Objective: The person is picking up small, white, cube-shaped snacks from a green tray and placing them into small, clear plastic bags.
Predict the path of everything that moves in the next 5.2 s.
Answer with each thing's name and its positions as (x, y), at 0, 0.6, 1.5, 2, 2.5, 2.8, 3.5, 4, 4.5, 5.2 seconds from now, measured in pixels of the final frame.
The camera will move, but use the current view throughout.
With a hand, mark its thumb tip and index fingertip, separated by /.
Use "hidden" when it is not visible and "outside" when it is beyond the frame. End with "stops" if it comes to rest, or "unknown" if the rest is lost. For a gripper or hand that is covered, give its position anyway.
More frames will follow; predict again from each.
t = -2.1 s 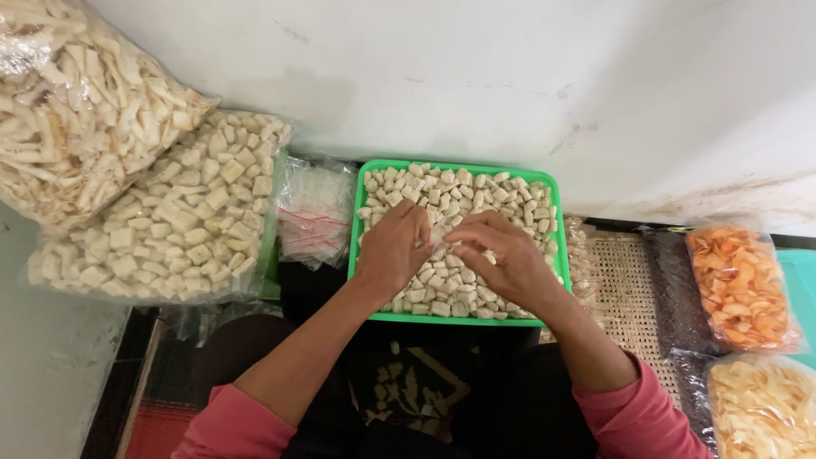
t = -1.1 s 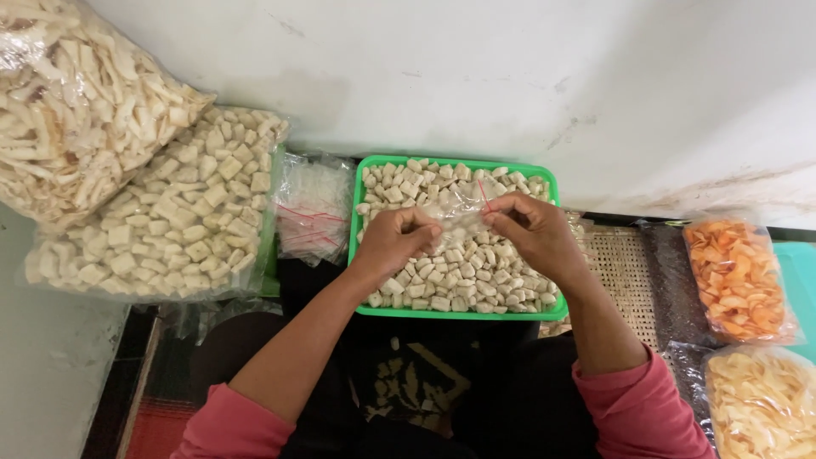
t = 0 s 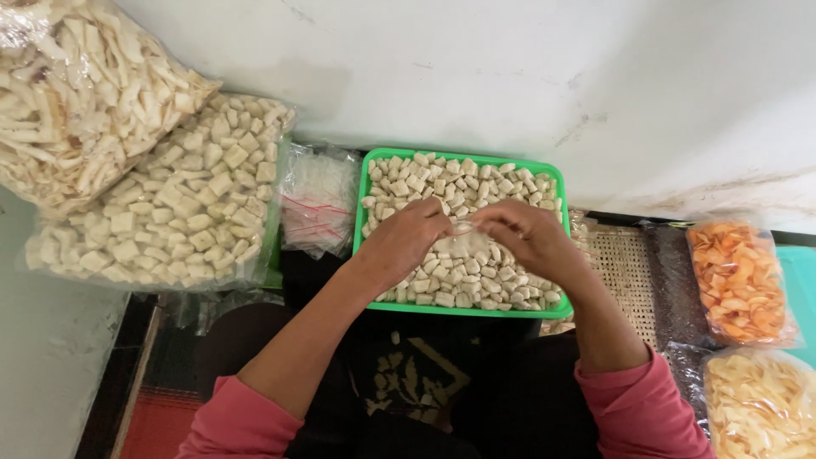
small clear zip bag with red seal: (462, 237) (456, 230) (455, 238) (450, 238) (452, 231) (449, 228) (448, 234) (444, 237) (439, 224) (446, 234)
left hand: (444, 232)/(442, 233) (435, 221)/(432, 227) (437, 231)/(439, 233) (440, 228)/(438, 234) (432, 223)/(431, 229) (427, 221)/(429, 227) (428, 229)/(430, 234) (433, 230)/(429, 236) (422, 219)/(421, 223) (426, 226)/(429, 231)
right hand: (487, 225)/(476, 219) (501, 254)/(498, 245) (460, 232)/(460, 221) (489, 230)/(453, 235) (491, 252)/(481, 237) (487, 256)/(485, 242) (462, 229)/(458, 216) (472, 226)/(457, 237) (462, 253)/(458, 246) (464, 223)/(469, 211)

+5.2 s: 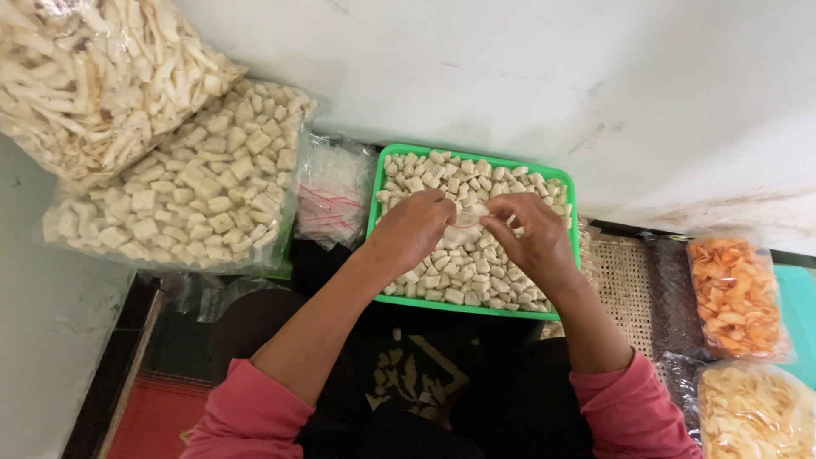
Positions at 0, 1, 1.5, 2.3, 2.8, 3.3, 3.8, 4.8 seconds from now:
small clear zip bag with red seal: (463, 227) (454, 214) (457, 215) (463, 233) (463, 236) (462, 245) (461, 251) (456, 228)
left hand: (443, 219)/(445, 224) (436, 205)/(439, 206) (438, 212)/(439, 213) (448, 224)/(449, 228) (450, 222)/(452, 228) (453, 232)/(453, 234) (458, 232)/(456, 237) (441, 219)/(443, 221)
right hand: (482, 218)/(489, 206) (505, 218)/(497, 206) (487, 244)/(487, 232) (476, 224)/(472, 219) (479, 233)/(474, 218) (486, 233)/(478, 239) (475, 245)/(480, 246) (492, 237)/(483, 222)

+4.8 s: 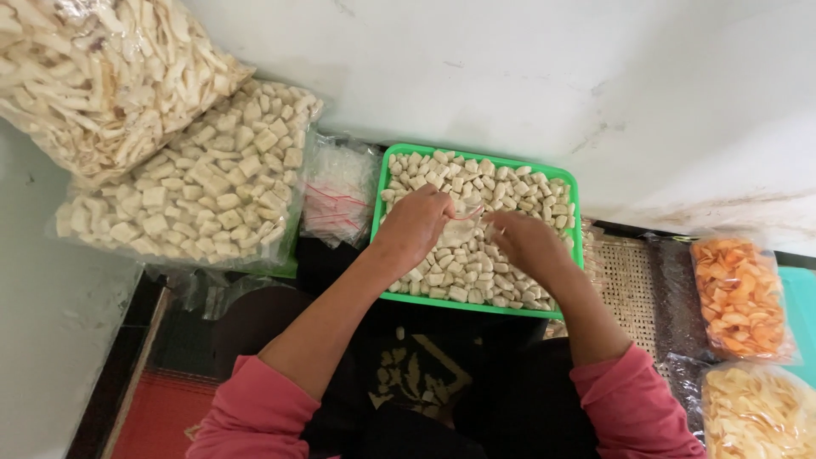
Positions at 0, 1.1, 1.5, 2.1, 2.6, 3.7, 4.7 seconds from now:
small clear zip bag with red seal: (459, 226) (465, 235) (462, 241) (449, 209) (451, 212) (463, 229) (452, 221)
left hand: (444, 217)/(446, 219) (448, 223)/(451, 224) (454, 227)/(455, 229) (431, 205)/(431, 202) (437, 208)/(435, 206) (440, 216)/(447, 219) (438, 208)/(439, 211)
right hand: (495, 235)/(486, 220) (483, 235)/(477, 219) (474, 236)/(473, 236) (444, 264)/(436, 257) (421, 275)/(409, 266) (469, 213)/(465, 210) (478, 255)/(470, 243)

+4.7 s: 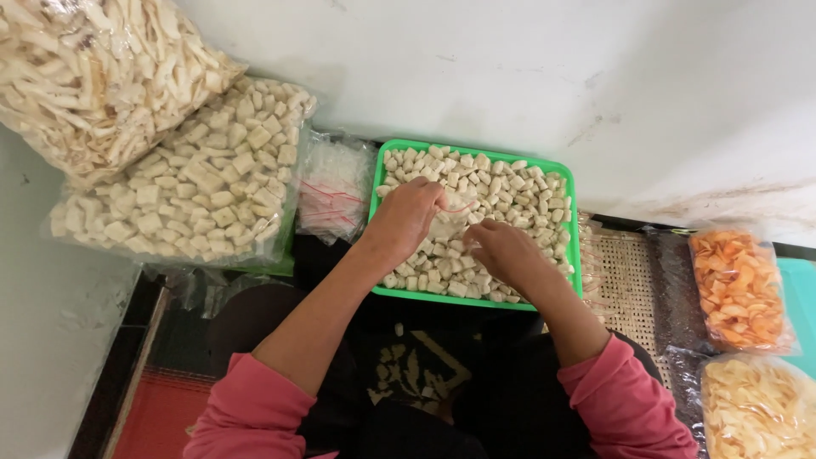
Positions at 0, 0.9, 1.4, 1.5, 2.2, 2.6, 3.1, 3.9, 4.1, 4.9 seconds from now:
small clear zip bag with red seal: (450, 219) (454, 233) (450, 236) (451, 236) (449, 212) (450, 214) (449, 217) (454, 237) (454, 236) (447, 227)
left hand: (436, 207)/(438, 210) (445, 218)/(448, 220) (451, 222)/(455, 222) (452, 225)/(455, 225) (435, 204)/(436, 206) (435, 204)/(437, 205) (435, 206)/(436, 207) (447, 224)/(447, 227) (446, 227)/(445, 226) (435, 211)/(436, 215)
right hand: (476, 253)/(469, 242) (463, 222)/(469, 209) (466, 230)/(461, 220) (464, 236)/(461, 223) (448, 268)/(443, 249) (480, 243)/(475, 235) (468, 276)/(464, 264) (469, 229)/(470, 221) (479, 223)/(469, 224) (465, 273)/(460, 264)

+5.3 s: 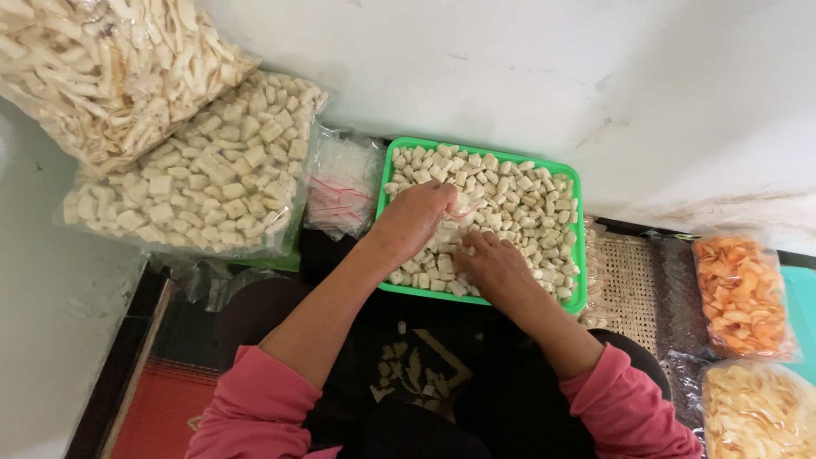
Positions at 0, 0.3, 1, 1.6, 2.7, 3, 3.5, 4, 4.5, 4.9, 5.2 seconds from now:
small clear zip bag with red seal: (453, 223) (453, 223) (451, 226) (450, 226) (454, 236) (451, 237) (450, 233) (445, 225) (448, 232) (449, 239) (460, 248)
left hand: (443, 210)/(444, 213) (443, 211)/(443, 213) (442, 214)/(442, 215) (442, 216)/(442, 216) (447, 222)/(447, 222) (446, 223)/(444, 224) (441, 220)/(439, 221) (433, 212)/(434, 216) (438, 216)/(438, 216) (445, 223)/(446, 221) (459, 236)/(467, 205)
right hand: (469, 276)/(459, 263) (473, 271)/(464, 262) (461, 268)/(469, 258) (461, 263)/(468, 260) (470, 223)/(471, 219) (460, 222)/(465, 220) (485, 218)/(467, 217) (458, 250)/(459, 246) (480, 237)/(475, 227) (467, 237)/(461, 222) (475, 232)/(473, 230)

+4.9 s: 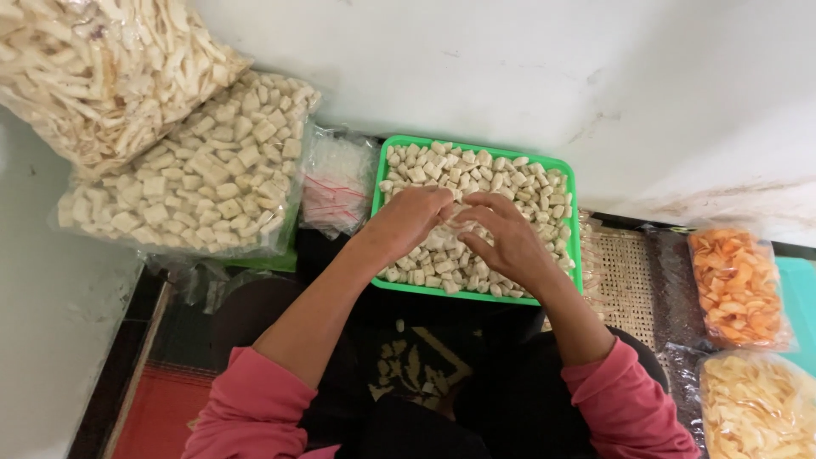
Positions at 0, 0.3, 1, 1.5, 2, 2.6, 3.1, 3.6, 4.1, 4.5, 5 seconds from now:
small clear zip bag with red seal: (444, 236) (455, 244) (467, 260) (509, 278) (599, 295) (626, 344) (601, 354) (577, 350) (588, 342) (588, 342) hidden
left hand: (440, 220)/(441, 218) (454, 233)/(462, 202) (471, 245)/(471, 240) (498, 261)/(494, 260) (524, 269)/(528, 262) (515, 253)/(527, 241) (501, 249)/(514, 237) (487, 251)/(499, 239) (471, 217)/(483, 203) (495, 229)/(507, 214) (521, 198)/(536, 185)
right hand: (462, 233)/(456, 219) (470, 228)/(468, 226) (485, 236)/(480, 233) (513, 264)/(509, 260) (587, 276)/(584, 272) (638, 346)/(634, 343) (620, 364)/(619, 363) (603, 359)/(602, 358) (631, 328)/(625, 321) (570, 160)/(566, 160) (329, 204)/(319, 165)

